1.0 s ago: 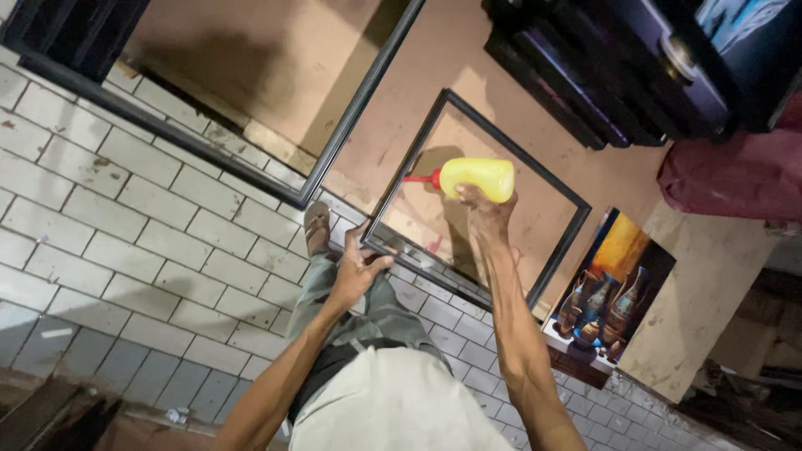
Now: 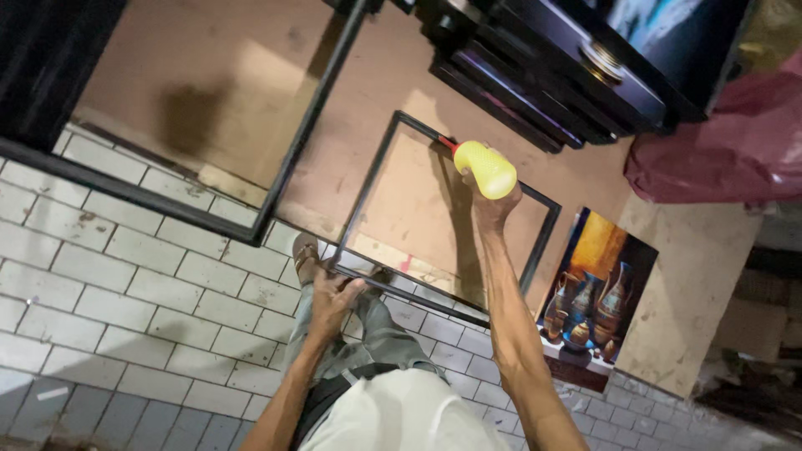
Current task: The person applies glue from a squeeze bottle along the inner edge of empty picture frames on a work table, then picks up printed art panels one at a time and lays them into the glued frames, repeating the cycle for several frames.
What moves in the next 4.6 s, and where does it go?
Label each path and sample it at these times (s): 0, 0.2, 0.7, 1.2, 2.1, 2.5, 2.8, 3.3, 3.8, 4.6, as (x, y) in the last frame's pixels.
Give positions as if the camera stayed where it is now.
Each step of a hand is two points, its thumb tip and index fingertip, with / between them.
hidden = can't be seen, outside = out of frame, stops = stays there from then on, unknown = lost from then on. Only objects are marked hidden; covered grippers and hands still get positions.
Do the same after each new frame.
yellow glue squeeze bottle with red nozzle: (485, 168) (511, 184) (583, 226) (540, 247) (508, 333) (534, 248) (509, 358) (440, 257) (420, 248) (601, 184)
left hand: (359, 281)/(343, 260) (353, 279)/(342, 262) (341, 278)/(337, 266) (342, 279)/(335, 267) (345, 275)/(336, 264) (342, 274)/(333, 262) (349, 274)/(341, 264) (349, 265)/(353, 257) (307, 255)/(352, 249) (298, 293)/(301, 284)
right hand: (465, 168)/(489, 150) (495, 182)/(516, 169) (570, 221)/(582, 216) (535, 244)/(547, 228) (504, 334)/(515, 315) (519, 252)/(546, 224) (507, 357)/(514, 335) (436, 277)/(437, 252) (411, 263)/(416, 245) (621, 174)/(613, 159)

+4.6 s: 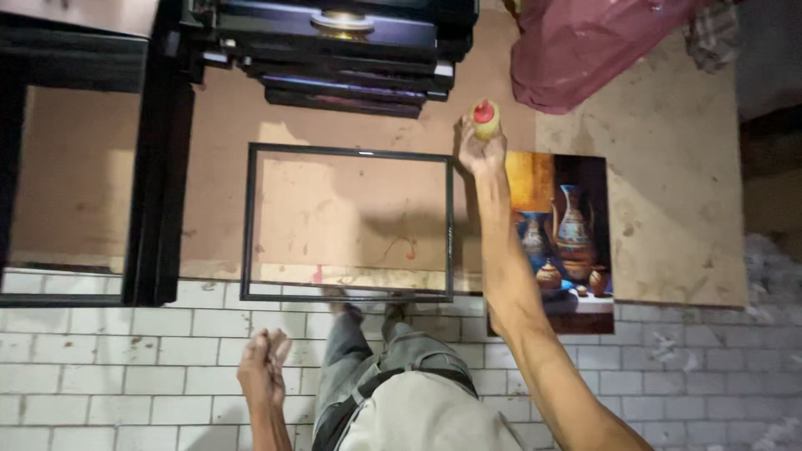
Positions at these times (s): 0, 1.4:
yellow glue squeeze bottle with red nozzle: (485, 120) (466, 112)
art panel printed with vases: (558, 244) (523, 239)
left hand: (259, 337)/(265, 329) (483, 329)/(511, 294)
right hand: (492, 102)/(477, 92) (594, 314)/(600, 302)

